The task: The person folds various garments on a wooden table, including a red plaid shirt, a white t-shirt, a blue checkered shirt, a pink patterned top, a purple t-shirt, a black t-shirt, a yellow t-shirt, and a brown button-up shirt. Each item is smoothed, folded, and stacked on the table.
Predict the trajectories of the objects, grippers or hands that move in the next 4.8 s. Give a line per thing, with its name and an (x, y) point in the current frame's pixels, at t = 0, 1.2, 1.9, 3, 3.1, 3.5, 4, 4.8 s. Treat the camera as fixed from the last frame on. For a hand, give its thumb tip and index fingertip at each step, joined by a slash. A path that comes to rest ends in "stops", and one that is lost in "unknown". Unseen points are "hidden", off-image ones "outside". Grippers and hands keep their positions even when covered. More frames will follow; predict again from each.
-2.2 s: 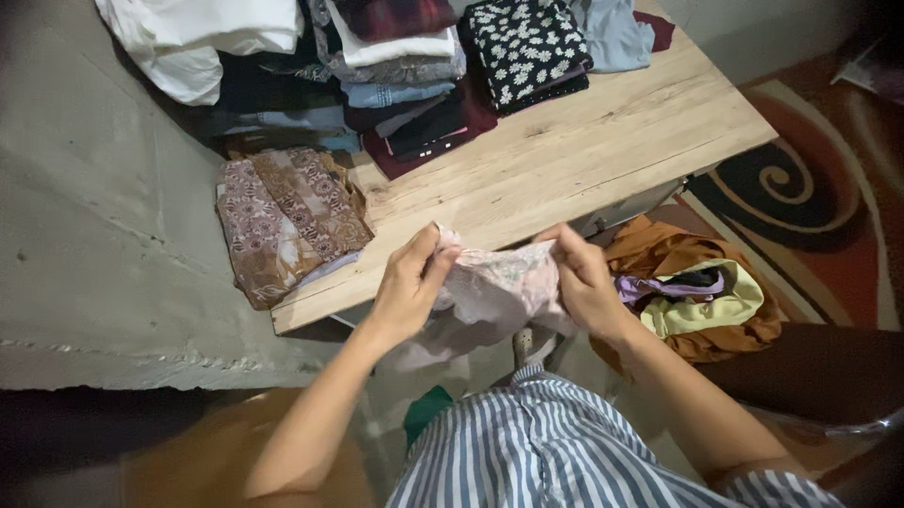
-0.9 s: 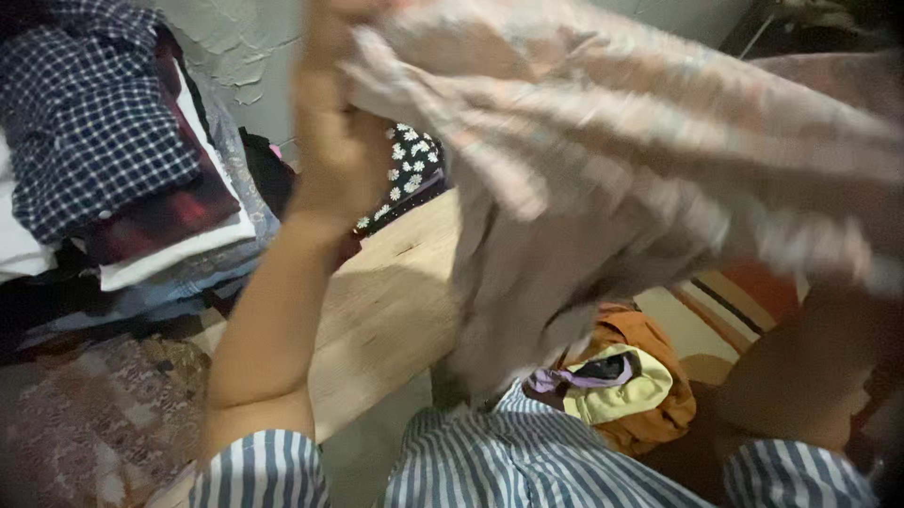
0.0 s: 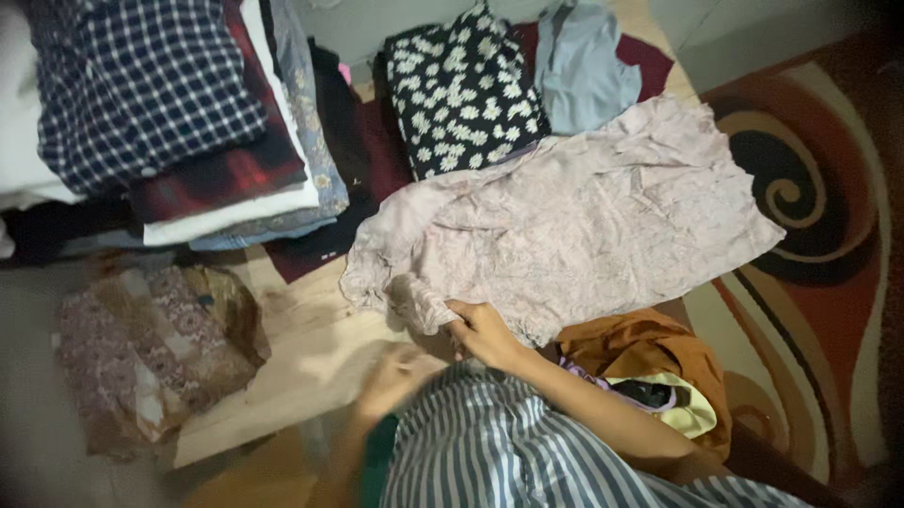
pink patterned top: (565, 233) (527, 263) (529, 252) (515, 245) (515, 238) (518, 242) (512, 265) (515, 264)
left hand: (427, 362)/(425, 355) (356, 410)/(354, 392) (368, 329)/(372, 320) (398, 276)/(383, 269) (414, 262)/(395, 239) (380, 246)/(381, 239) (381, 314)/(397, 315) (417, 290)/(408, 259)
right hand: (453, 319)/(437, 314) (714, 289)/(715, 271) (433, 353)/(425, 337) (580, 215)/(577, 204) (574, 190)/(563, 174) (582, 167)/(581, 169) (537, 263)/(540, 245) (595, 256)/(630, 239)

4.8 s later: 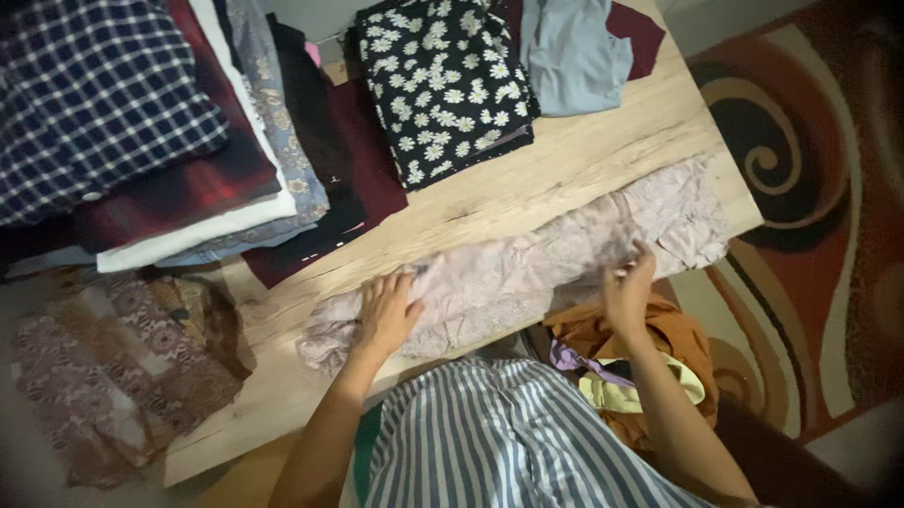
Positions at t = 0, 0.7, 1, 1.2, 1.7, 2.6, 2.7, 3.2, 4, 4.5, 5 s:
pink patterned top: (523, 271) (514, 281) (537, 275) (557, 258) (534, 268) (511, 263) (525, 263) (511, 276) (274, 306) outside outside
left hand: (421, 303)/(407, 270) (347, 373)/(335, 335) (431, 335)/(434, 305) (554, 297)/(593, 287) (464, 281)/(416, 257) (526, 246)/(511, 234) (540, 235)/(516, 198) (496, 272)/(485, 263) (107, 444)/(3, 458) outside outside
right hand: (603, 259)/(639, 241) (459, 325)/(454, 286) (502, 314)/(494, 279) (608, 296)/(617, 270) (545, 280)/(560, 251) (581, 302)/(574, 285) (585, 307)/(583, 293) (553, 300)/(566, 288) (259, 367)/(199, 311) outside outside

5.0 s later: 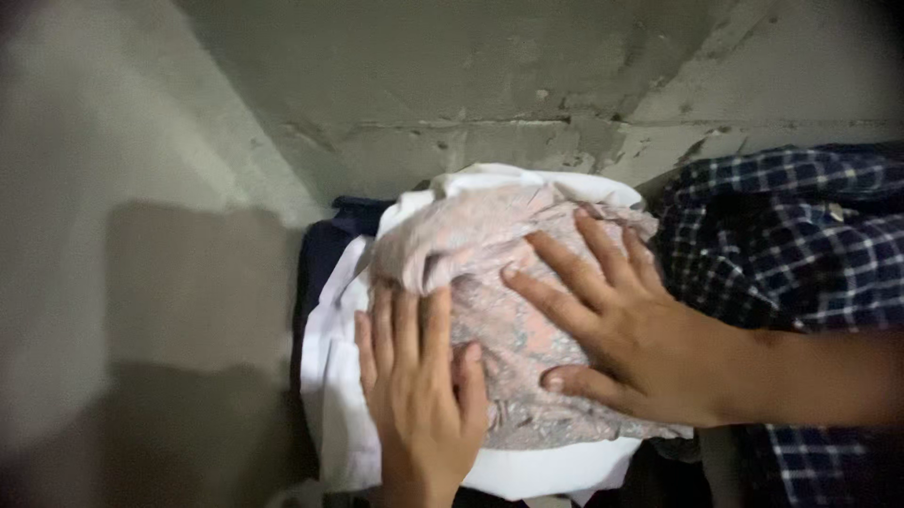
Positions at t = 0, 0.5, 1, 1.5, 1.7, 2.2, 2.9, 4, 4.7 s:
pink patterned top: (516, 310) (538, 239) stops
left hand: (478, 341)/(439, 268) (604, 500)/(566, 421) outside outside outside outside outside outside outside
right hand: (552, 375)/(510, 274) outside/(887, 491) outside outside outside outside outside outside outside

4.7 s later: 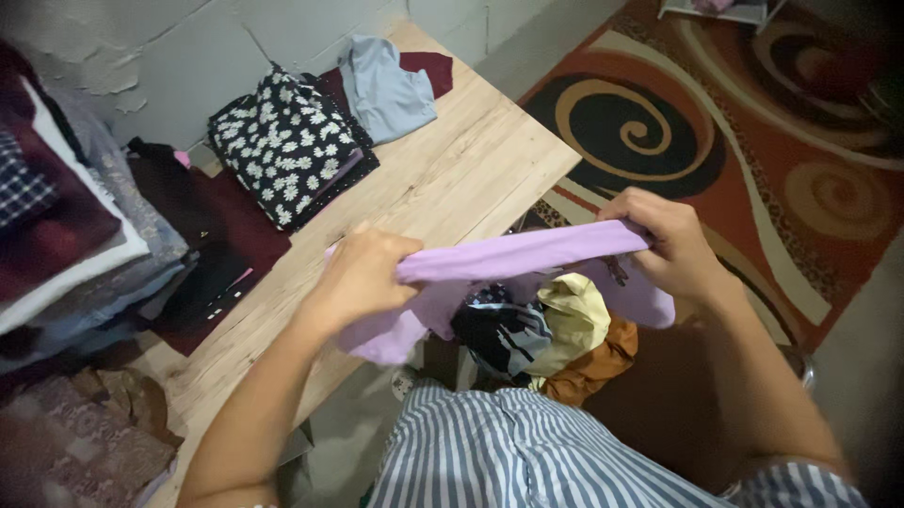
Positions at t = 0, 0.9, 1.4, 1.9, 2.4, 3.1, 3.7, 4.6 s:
purple t-shirt with duck print: (501, 275) (395, 276) (285, 206) (423, 250) (434, 241) (436, 247) (425, 247) (427, 243)
left hand: (413, 282)/(414, 266) (92, 343)/(51, 333) outside (383, 408)/(380, 387) (369, 350)/(347, 340) (377, 354)/(337, 331) (305, 348)/(316, 352) (319, 284)/(293, 275)
right hand: (619, 242)/(604, 222) (559, 121)/(539, 106) (522, 57)/(508, 41) (573, 194)/(560, 198) (552, 140)/(545, 136) (448, 238)/(441, 211) (326, 283)/(318, 282) (433, 172)/(421, 167)

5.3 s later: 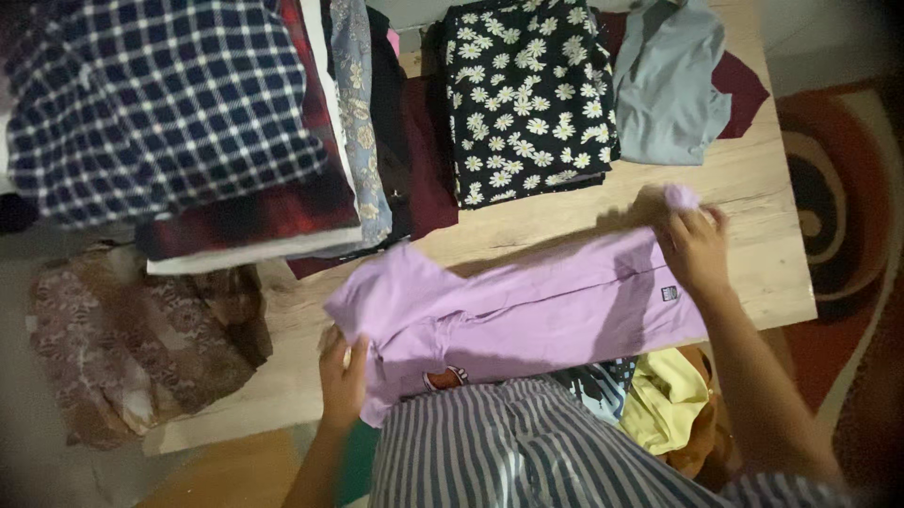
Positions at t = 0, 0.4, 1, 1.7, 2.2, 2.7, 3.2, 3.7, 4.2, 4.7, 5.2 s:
purple t-shirt with duck print: (523, 313) (529, 324) (523, 324) (427, 339) (404, 334) (389, 385) (398, 327) (213, 1) (173, 39) outside outside
left hand: (364, 340)/(362, 340) (424, 370)/(399, 349) (512, 361)/(507, 319) (318, 385)/(314, 369) (300, 345)/(301, 325) (347, 380)/(374, 344) (140, 467)/(180, 357) outside outside outside (351, 389)/(383, 358)
right hand: (657, 230)/(666, 210) (632, 345)/(646, 317) (668, 299)/(723, 278) (381, 400)/(395, 339) (459, 330)/(486, 312) outside/(402, 454) (478, 392)/(461, 353) outside outside (231, 166)/(244, 118) (426, 392)/(443, 376)

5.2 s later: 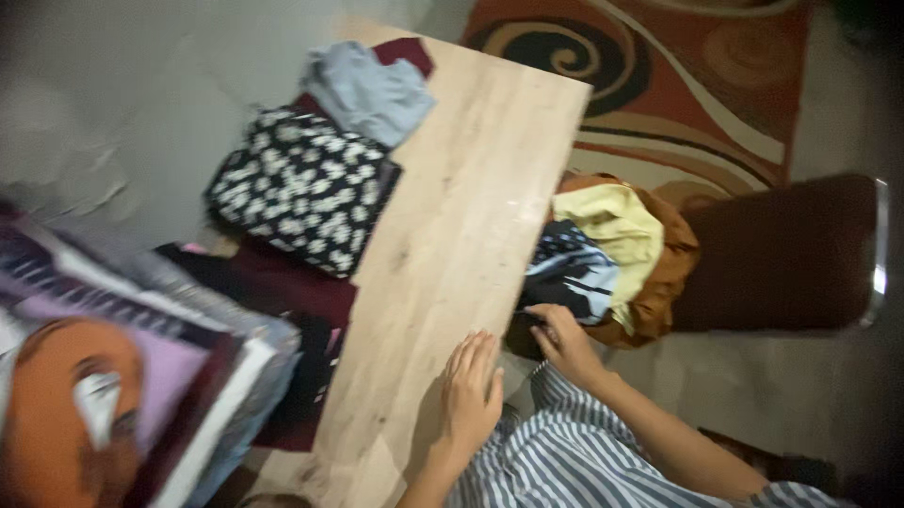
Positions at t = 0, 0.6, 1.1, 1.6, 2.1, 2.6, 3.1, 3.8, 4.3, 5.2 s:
black and light blue patterned cloth: (568, 272) (568, 272) (561, 264) (587, 247) (634, 206) (527, 269) (491, 376) (444, 301) (440, 299) (448, 293)
left hand: (496, 371)/(487, 334) (575, 310)/(563, 288) (586, 300)/(571, 288) (586, 296)/(545, 278) (587, 289)/(532, 244) (465, 377)/(463, 362) (378, 411)/(333, 410) (451, 410)/(449, 401) (417, 372)/(412, 367) (446, 317)/(407, 303)
right hand: (537, 332)/(532, 310) (630, 271)/(630, 259) (595, 247)/(604, 235) (643, 244)/(633, 243) (732, 211)/(699, 200) (630, 215)/(569, 224) (567, 279)/(552, 267) (548, 280)/(536, 236) (509, 253)/(505, 250) (452, 270)/(433, 241)

